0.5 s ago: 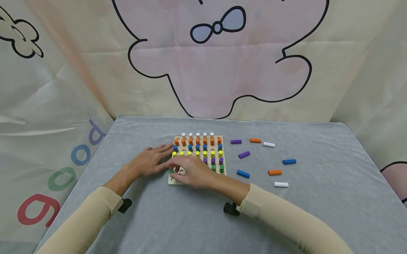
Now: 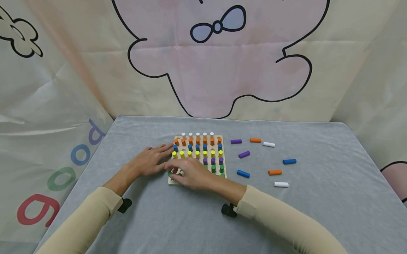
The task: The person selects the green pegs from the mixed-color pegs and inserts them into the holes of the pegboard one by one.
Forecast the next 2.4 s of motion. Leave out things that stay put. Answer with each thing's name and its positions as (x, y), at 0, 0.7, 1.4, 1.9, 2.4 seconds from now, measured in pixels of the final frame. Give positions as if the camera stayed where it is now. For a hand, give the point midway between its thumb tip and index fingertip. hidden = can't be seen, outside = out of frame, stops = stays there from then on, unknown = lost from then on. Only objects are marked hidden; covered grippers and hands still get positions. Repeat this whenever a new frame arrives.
right hand: (169, 175) (170, 176) (171, 175) (200, 154) unknown

